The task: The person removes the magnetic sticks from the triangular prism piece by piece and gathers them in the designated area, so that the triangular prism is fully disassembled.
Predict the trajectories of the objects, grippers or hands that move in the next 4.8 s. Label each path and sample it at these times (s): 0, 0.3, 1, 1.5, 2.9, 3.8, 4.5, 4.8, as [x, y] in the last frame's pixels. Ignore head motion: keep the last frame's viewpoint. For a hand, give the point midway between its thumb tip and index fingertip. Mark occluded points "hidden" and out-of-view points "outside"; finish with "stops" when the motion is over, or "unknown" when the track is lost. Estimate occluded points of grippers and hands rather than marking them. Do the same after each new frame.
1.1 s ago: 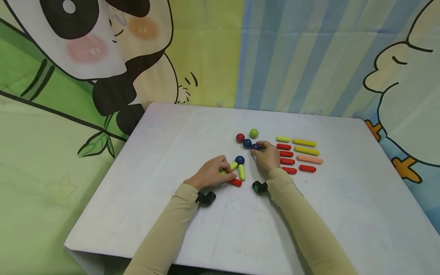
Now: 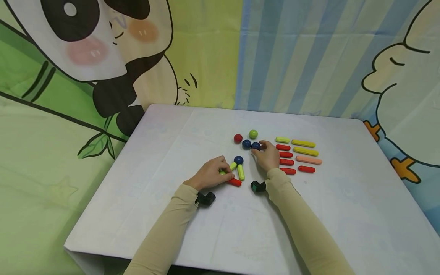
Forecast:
short yellow-green magnetic stick: [241, 173] [241, 173] [240, 171] [242, 173] [251, 173] [287, 172] [308, 178] [308, 178]
left hand: [230, 178] [230, 176] [229, 167] stops
right hand: [255, 146] [256, 147] [245, 167] [242, 173] [251, 173] [290, 175] [311, 179] [311, 179]

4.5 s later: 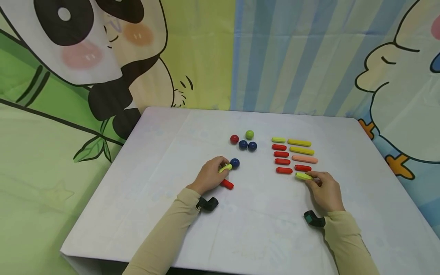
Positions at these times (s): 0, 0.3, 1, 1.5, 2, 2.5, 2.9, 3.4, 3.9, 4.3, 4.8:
dark blue magnetic ball: [234, 163] [234, 163] [235, 163] [237, 164] [244, 173] [245, 173] [245, 173] [248, 168] [249, 158] [248, 154] [248, 154]
right hand: [307, 178] [308, 178] [309, 177] [297, 172] [247, 174] [242, 174] [242, 174] [245, 168] [248, 157] stops

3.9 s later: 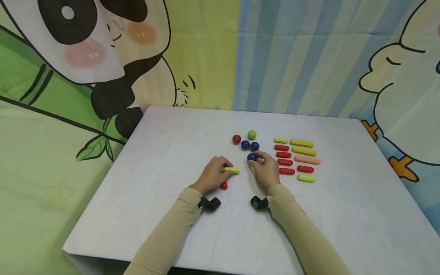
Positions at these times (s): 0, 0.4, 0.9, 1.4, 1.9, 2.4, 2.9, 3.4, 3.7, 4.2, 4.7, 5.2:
short yellow-green magnetic stick: [232, 170] [232, 170] [232, 170] [232, 170] [237, 173] [245, 170] [247, 171] [266, 176] [278, 179] [286, 180] stops
short red magnetic stick: [224, 185] [224, 184] [224, 185] [224, 185] [228, 187] [234, 180] [232, 179] [233, 179] [233, 179] [233, 178] [233, 178] [239, 180]
right hand: [250, 157] [249, 154] [250, 154] [251, 157] [240, 174] [247, 171] [249, 172] [269, 177] [282, 179] [291, 180] [293, 180] [276, 180]

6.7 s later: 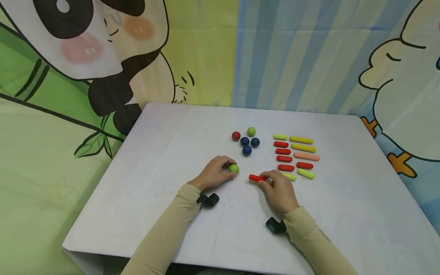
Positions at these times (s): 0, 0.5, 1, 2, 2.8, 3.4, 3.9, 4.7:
short red magnetic stick: [256, 179] [294, 184] [307, 184] stops
lime green magnetic ball: [234, 169] [234, 168] [234, 169] [235, 169] [235, 170] [233, 170] [230, 159] [231, 147]
left hand: [234, 170] [235, 170] [235, 170] [235, 170] [233, 163] [220, 154] stops
right hand: [258, 181] [297, 187] [311, 186] [313, 183] [291, 176] [233, 172] [228, 159] [229, 146]

